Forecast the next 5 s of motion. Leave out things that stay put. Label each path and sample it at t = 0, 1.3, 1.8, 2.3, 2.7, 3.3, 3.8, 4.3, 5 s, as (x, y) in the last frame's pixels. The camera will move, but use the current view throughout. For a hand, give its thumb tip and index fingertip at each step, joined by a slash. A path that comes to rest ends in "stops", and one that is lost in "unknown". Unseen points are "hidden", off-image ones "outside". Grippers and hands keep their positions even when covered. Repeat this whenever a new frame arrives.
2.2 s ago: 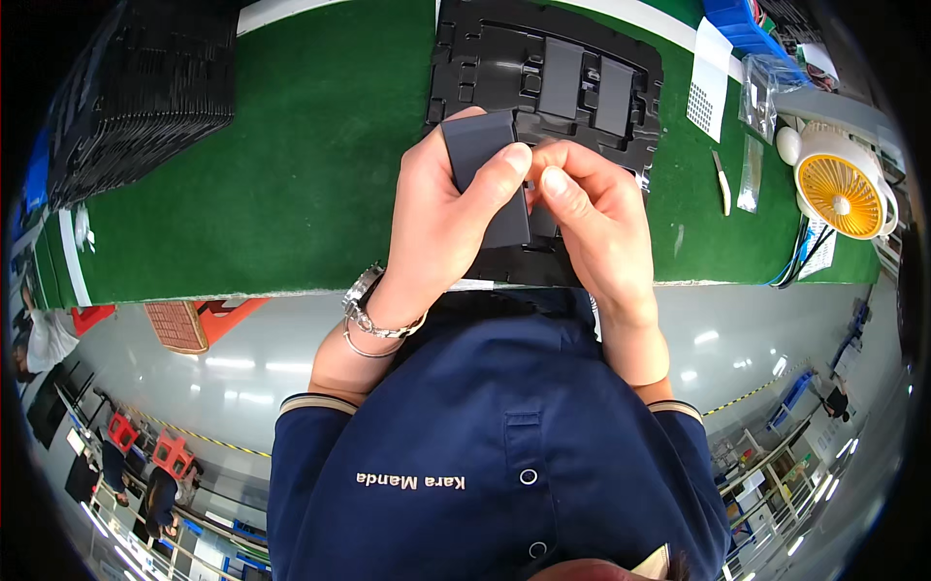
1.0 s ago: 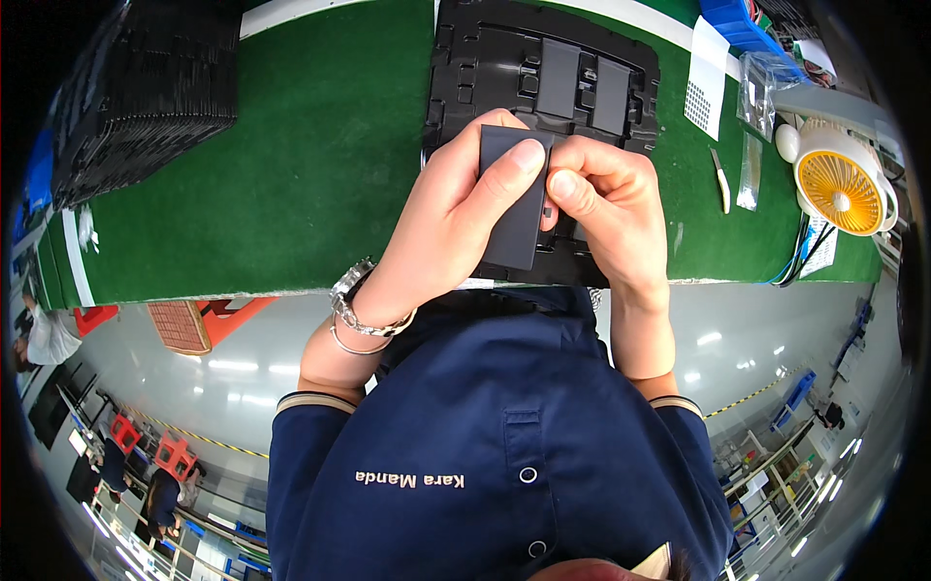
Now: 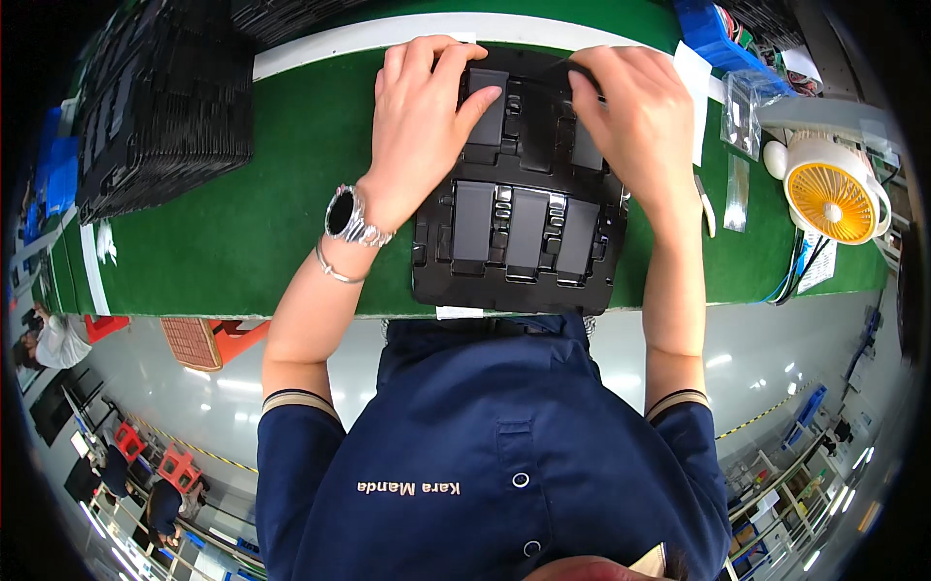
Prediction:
dark gray flat battery: (585, 73) (462, 154) (469, 159) (470, 162) (463, 158) (464, 166) (474, 169) (479, 173) (467, 167)
left hand: (488, 85)/(479, 55) (495, 117)/(485, 139) (499, 132)/(475, 142) (500, 134)/(476, 143) (492, 129)/(481, 149) (497, 140)/(483, 156) (502, 121)/(495, 150) (512, 127)/(494, 154) (494, 119)/(487, 149)
right hand: (583, 78)/(590, 68) (512, 138)/(503, 149) (513, 162)/(516, 153) (510, 166)/(515, 159) (501, 149)/(499, 166) (505, 160)/(504, 173) (513, 150)/(509, 178) (501, 161)/(511, 179) (511, 136)/(503, 159)

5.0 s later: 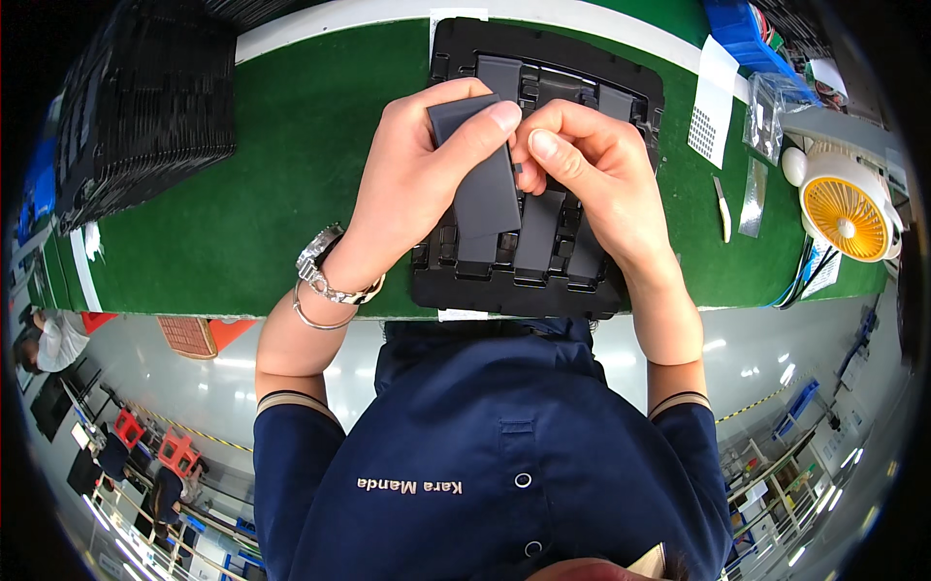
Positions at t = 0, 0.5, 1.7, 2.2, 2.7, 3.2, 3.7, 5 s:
dark gray flat battery: (477, 167) (473, 162) (557, 110) (562, 87) stops
dark gray flat battery: (614, 106) (614, 106) (610, 118) (642, 63) (465, 125) (485, 142) (480, 146) (502, 172)
left hand: (511, 112)/(500, 145) (506, 112)/(492, 138) (549, 146)/(556, 98) (556, 95)/(573, 131) (493, 75)/(486, 106) (521, 108)/(502, 131) (520, 113)/(507, 131) (536, 113)/(526, 155)
right hand: (531, 134)/(518, 157) (515, 153)/(509, 166) (604, 116)/(608, 64) (646, 62)/(654, 61) (552, 115)/(543, 121) (528, 148)/(536, 145) (527, 135)/(520, 149) (531, 152)/(528, 164)

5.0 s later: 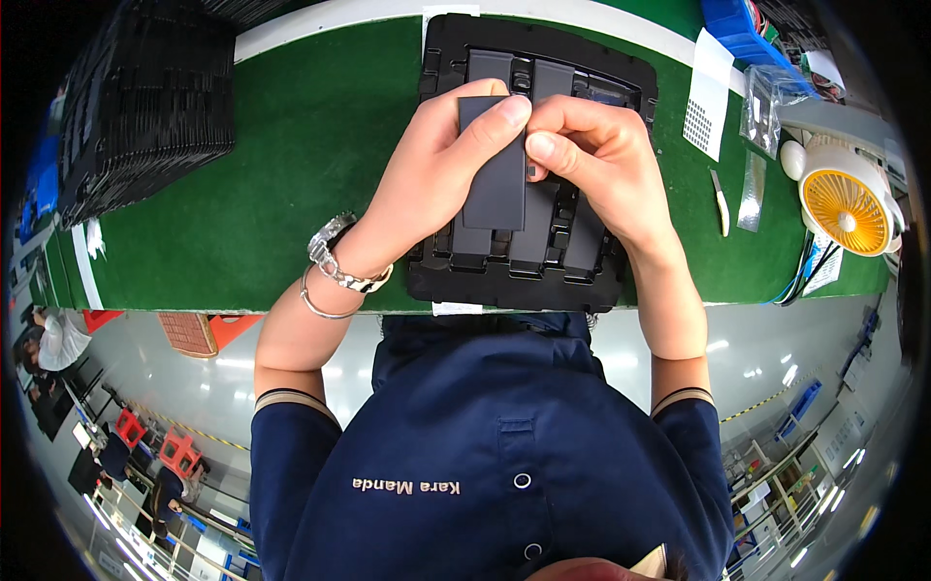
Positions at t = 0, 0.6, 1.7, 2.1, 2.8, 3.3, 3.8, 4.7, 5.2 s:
dark gray flat battery: (493, 163) (612, 126) (609, 108) (608, 99) stops
dark gray flat battery: (470, 240) (470, 240) (480, 112) (458, 143) (477, 156) (466, 147) (466, 154) (484, 167) (496, 174)
left hand: (525, 103)/(517, 146) (418, 44)/(463, 66) (415, 42)/(523, 106) (489, 88)/(482, 125) (511, 118)/(482, 139) (499, 105)/(479, 125) (502, 107)/(487, 137) (519, 117)/(505, 142) (493, 93)/(484, 107)
right hand: (521, 142)/(519, 154) (653, 126)/(652, 117) (544, 135)/(535, 120) (527, 142)/(518, 130) (525, 163)/(532, 158) (510, 153)/(520, 156) (510, 148)/(510, 163) (512, 151)/(521, 166) (513, 148)/(507, 101)

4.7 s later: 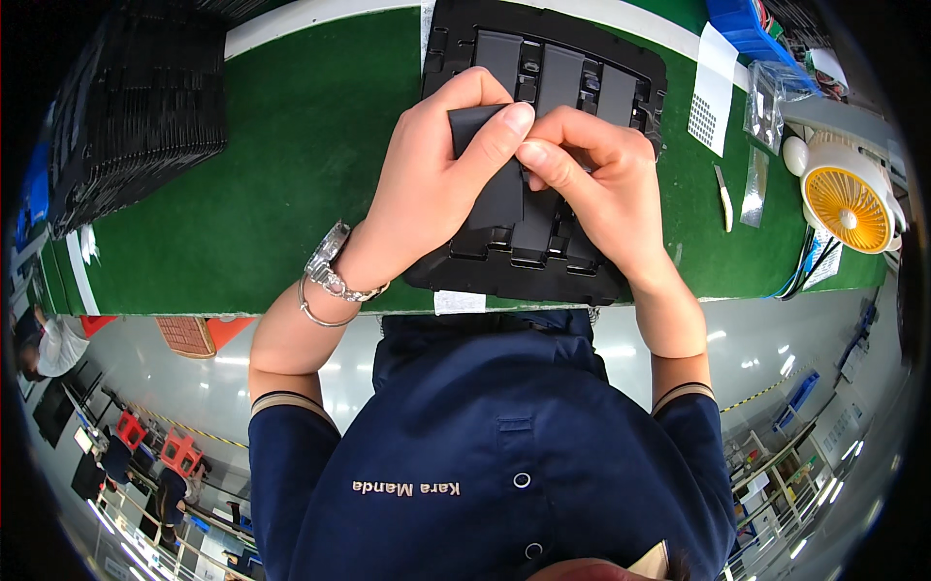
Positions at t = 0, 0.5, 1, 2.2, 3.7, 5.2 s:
dark gray flat battery: (487, 166) (498, 176) (473, 227) stops
dark gray flat battery: (535, 221) (535, 221) (530, 214) (467, 142) (474, 152) (471, 153)
left hand: (523, 112)/(507, 138) (495, 87)/(485, 101) (436, 39)/(456, 53) (503, 97)/(484, 123) (507, 114)/(495, 131) (507, 114)/(495, 135)
right hand: (516, 148)/(524, 163) (516, 145)/(509, 95) (532, 175)/(524, 143) (521, 143)/(514, 139) (516, 151)/(522, 149) (515, 147)/(512, 156)

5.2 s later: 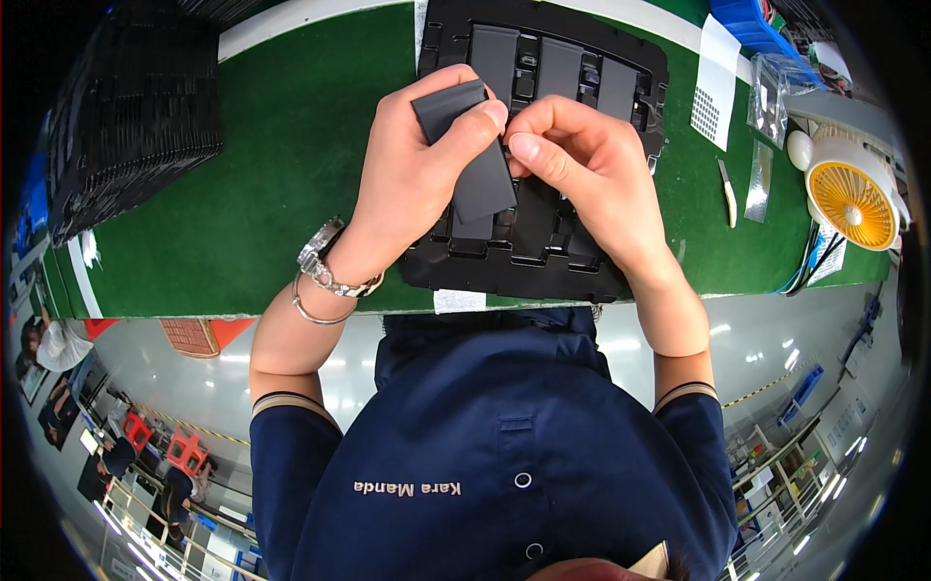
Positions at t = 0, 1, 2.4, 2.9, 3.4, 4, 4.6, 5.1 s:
dark gray flat battery: (467, 151) (490, 167) (537, 218) stops
dark gray flat battery: (583, 240) (583, 240) (596, 222) (475, 135) (474, 139) (483, 149) (476, 149) (475, 156)
left hand: (503, 109)/(492, 131) (520, 112)/(510, 133) (533, 238)/(551, 189) (451, 56)/(506, 102) (500, 99)/(494, 127) (512, 113)/(480, 139) (505, 108)/(492, 132) (507, 115)/(500, 143)
right hand: (512, 144)/(510, 152) (521, 145)/(520, 166) (602, 255)/(605, 199) (525, 180)/(525, 164) (524, 146)/(518, 145) (527, 161)/(534, 155) (521, 138)/(515, 154) (521, 146)/(509, 160)

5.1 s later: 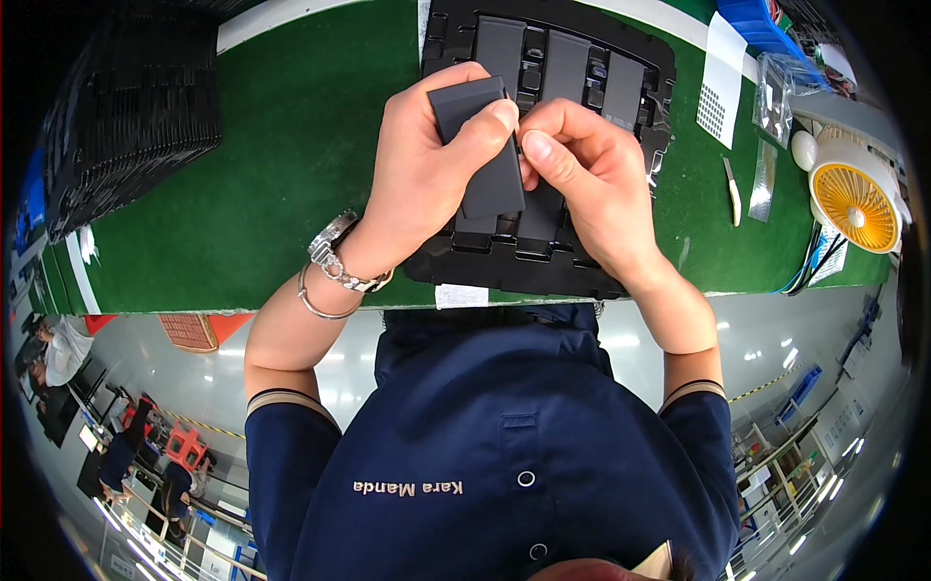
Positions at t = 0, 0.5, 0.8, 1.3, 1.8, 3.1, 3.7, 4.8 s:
dark gray flat battery: (480, 148) (495, 163) (498, 166) (522, 177) (597, 204) hidden outside hidden
left hand: (514, 107)/(505, 136) (528, 110)/(517, 132) (531, 123)/(510, 134) (528, 116)/(513, 128) (440, 182)/(402, 121) unknown
right hand: (527, 139)/(514, 153) (534, 136)/(523, 171) (530, 149)/(526, 162) (531, 140)/(525, 102) (600, 249)/(604, 243) (684, 226)/(681, 211) (690, 107)/(692, 66) unknown

